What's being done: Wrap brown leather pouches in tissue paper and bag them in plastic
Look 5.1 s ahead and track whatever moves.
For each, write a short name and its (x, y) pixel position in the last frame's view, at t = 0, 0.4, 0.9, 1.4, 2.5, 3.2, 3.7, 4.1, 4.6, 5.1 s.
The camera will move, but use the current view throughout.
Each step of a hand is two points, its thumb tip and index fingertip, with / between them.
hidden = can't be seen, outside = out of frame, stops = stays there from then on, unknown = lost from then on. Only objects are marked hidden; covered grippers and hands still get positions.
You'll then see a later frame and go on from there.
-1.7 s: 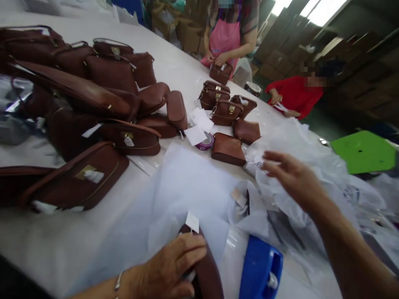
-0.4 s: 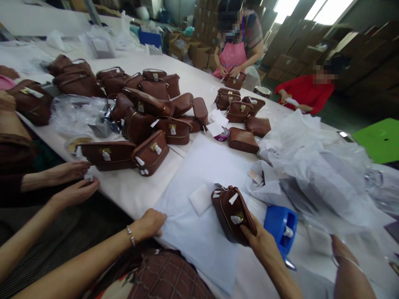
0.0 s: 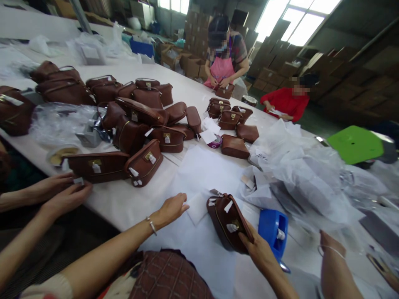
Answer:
brown leather pouch: (230, 223) (241, 214) (220, 179) (213, 187) (211, 194) (204, 191) (206, 194) (206, 193) (210, 190) (212, 189)
small white paper square: (198, 207) (200, 205) (203, 199) (201, 206) hidden hidden hidden hidden hidden hidden
left hand: (185, 209)/(185, 205) (194, 205)/(190, 205) (197, 202)/(195, 198) (198, 205)/(195, 202) (195, 205)/(196, 207) (188, 180)/(195, 178) (176, 179)/(182, 177) (184, 224)/(190, 226) (191, 219)/(197, 217) (200, 211)/(200, 213)
right hand: (241, 232)/(239, 216) (258, 216)/(255, 214) (231, 197)/(224, 184) (223, 199)/(224, 202) (219, 202)/(219, 203) (204, 183)/(211, 172) (200, 182)/(206, 172) (212, 210)/(221, 206) (217, 203)/(218, 210) (218, 201)/(222, 207)

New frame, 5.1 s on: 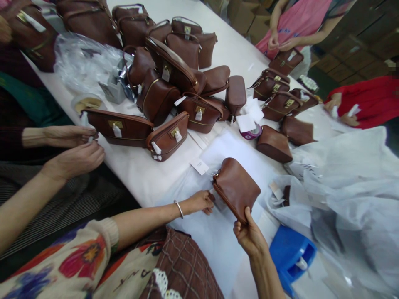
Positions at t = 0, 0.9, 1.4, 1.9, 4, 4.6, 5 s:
brown leather pouch: (236, 189) (241, 186) (238, 191) (226, 186) (213, 192) (219, 197) (211, 198)
white tissue paper sheet: (218, 214) (218, 214) (218, 214) (218, 214) (218, 214) (233, 164) (239, 162)
left hand: (217, 207)/(215, 207) (217, 209)/(220, 204) (215, 203)/(218, 203) (207, 206)/(213, 206) (227, 199)/(244, 185) (243, 168)/(249, 162) (240, 143)/(244, 139)
right hand: (243, 207)/(243, 212) (248, 206)/(245, 204) (242, 211)/(238, 210) (238, 210)/(234, 212) (260, 188)/(257, 195) (255, 156)/(255, 155) (260, 154)/(260, 155)

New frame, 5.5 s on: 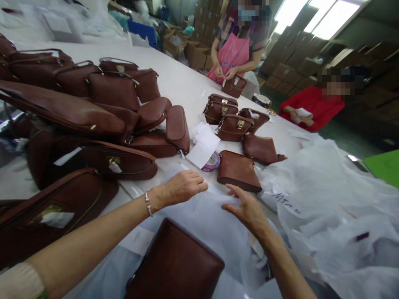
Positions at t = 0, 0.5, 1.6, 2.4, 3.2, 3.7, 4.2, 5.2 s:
white tissue paper sheet: (190, 237) (177, 285) (176, 286) (175, 280) outside outside outside outside
left hand: (202, 187)/(200, 190) (188, 217)/(185, 217) (161, 268)/(153, 278) (139, 291)/(133, 294) outside/(197, 273) outside/(183, 292) outside (134, 289)/outside
right hand: (226, 202)/(227, 188) (236, 240)/(231, 231) outside outside (191, 269)/(195, 240) outside/(185, 280) unknown

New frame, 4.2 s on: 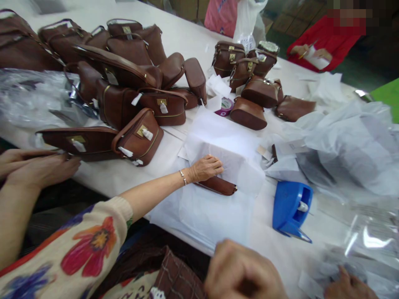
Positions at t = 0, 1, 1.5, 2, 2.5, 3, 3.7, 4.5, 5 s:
white tissue paper sheet: (212, 195) (202, 188) (207, 186) (210, 181) (211, 182) (211, 182) (218, 186) (216, 180) (212, 178)
left hand: (219, 172)/(220, 172) (205, 141)/(215, 160) unknown
right hand: (212, 260)/(210, 248) (207, 165)/(210, 167) (222, 198)/(222, 196) (234, 174)/(236, 178) (233, 172)/(236, 175) (233, 172)/(235, 174) (252, 194)/(251, 195) (221, 176)/(216, 174) (214, 174)/(211, 162)

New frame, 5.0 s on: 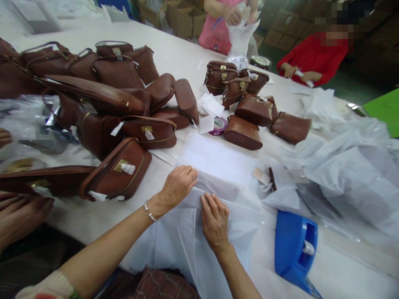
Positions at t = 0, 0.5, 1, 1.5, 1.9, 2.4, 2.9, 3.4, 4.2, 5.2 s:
white tissue paper sheet: (203, 220) (205, 223) (207, 220) (209, 223) (209, 224) (210, 225) (213, 224) (213, 221) (216, 222) (209, 219)
strip of clear tape: hidden hidden hidden hidden outside (281, 267) (239, 234) (219, 201) (228, 199) (228, 199)
left hand: (196, 183)/(196, 181) (203, 212)/(211, 203) (209, 212)/(216, 203) (211, 213)/(217, 203) (212, 214)/(217, 203) (210, 214)/(221, 204) (212, 216)/(221, 203) (210, 212)/(220, 203) (211, 215)/(212, 205) (205, 213)/(210, 206)
right hand: (206, 211)/(203, 197) (213, 210)/(203, 201) outside/(336, 296) (320, 282)/(310, 273) outside unknown

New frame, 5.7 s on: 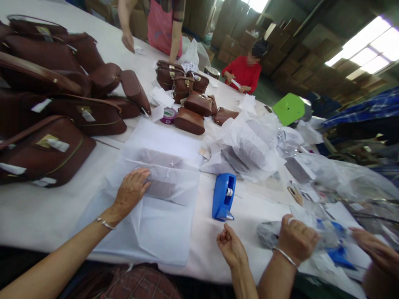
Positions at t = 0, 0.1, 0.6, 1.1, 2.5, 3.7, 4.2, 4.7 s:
white tissue paper sheet: (153, 186) (158, 188) (154, 189) (146, 189) (143, 188) (148, 185) (155, 180) (156, 178)
strip of clear tape: (224, 223) (227, 225) (159, 185) (143, 171) (139, 170) hidden hidden hidden
left hand: (151, 182)/(154, 175) (149, 183)/(153, 177) (149, 183)/(152, 178) (147, 184)/(143, 179) (141, 180)/(140, 174) (141, 180)/(145, 171) stops
right hand: (227, 227)/(230, 232) (226, 222)/(228, 229) (159, 186)/(167, 187) (148, 168)/(148, 170) (142, 169)/(149, 165) (159, 164)/(148, 163) (165, 152)/(151, 158) (141, 162)/(142, 143)

